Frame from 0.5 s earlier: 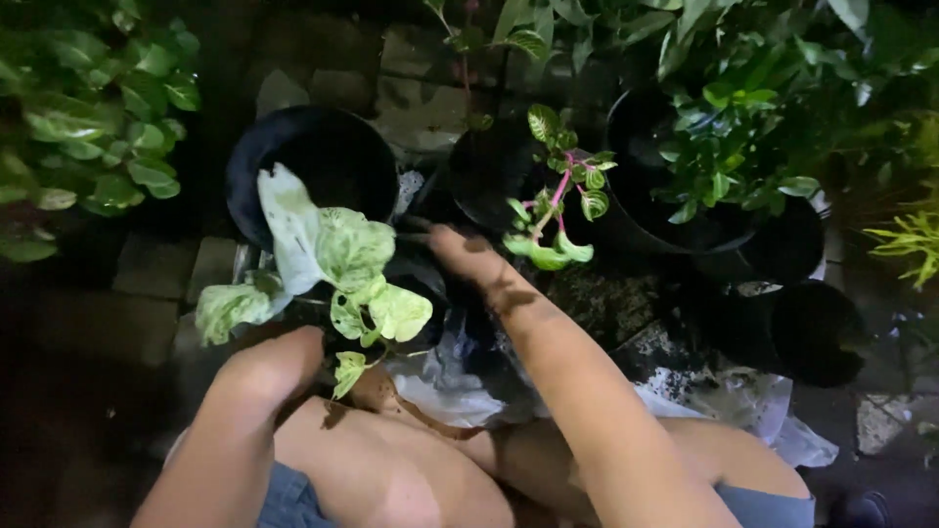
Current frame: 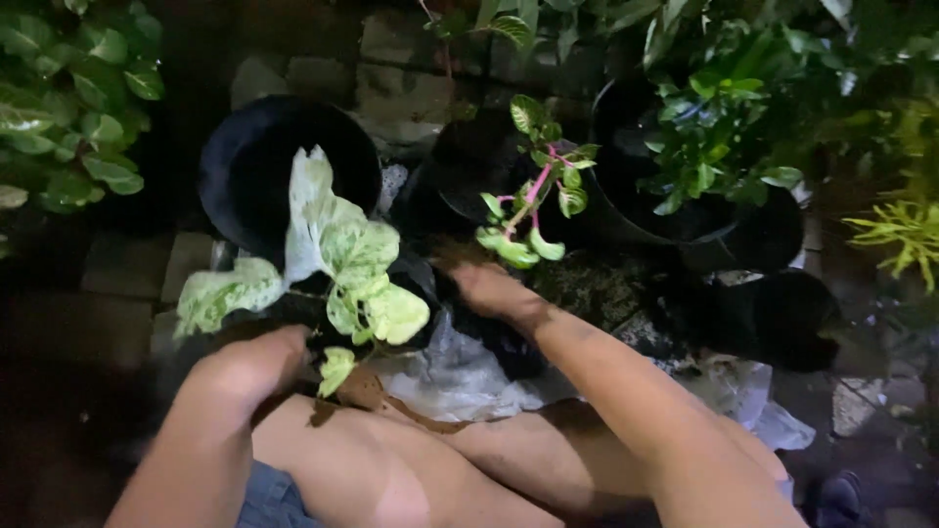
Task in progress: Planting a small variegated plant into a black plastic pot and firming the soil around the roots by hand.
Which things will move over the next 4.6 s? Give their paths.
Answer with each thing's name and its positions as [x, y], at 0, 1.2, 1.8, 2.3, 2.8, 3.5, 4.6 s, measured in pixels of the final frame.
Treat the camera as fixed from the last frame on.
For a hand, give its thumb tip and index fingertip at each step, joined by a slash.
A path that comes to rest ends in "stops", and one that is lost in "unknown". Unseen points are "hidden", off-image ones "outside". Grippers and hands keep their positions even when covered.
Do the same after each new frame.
small black pot with variegated plant: [370, 311] [371, 293] [359, 295] [360, 296] [354, 310] [359, 311] [400, 324]
left hand: [300, 341]/[304, 357] [322, 303]/[311, 279] [297, 296]/[308, 268] [303, 301]/[305, 270] [306, 318]/[296, 316] [368, 396]/[351, 346] [332, 351]/[325, 352]
right hand: [443, 282]/[433, 270] [525, 367]/[496, 328] [492, 312]/[493, 288] [368, 290]/[372, 264] [410, 351]/[392, 318] [386, 375]/[374, 330] [472, 295]/[481, 274]

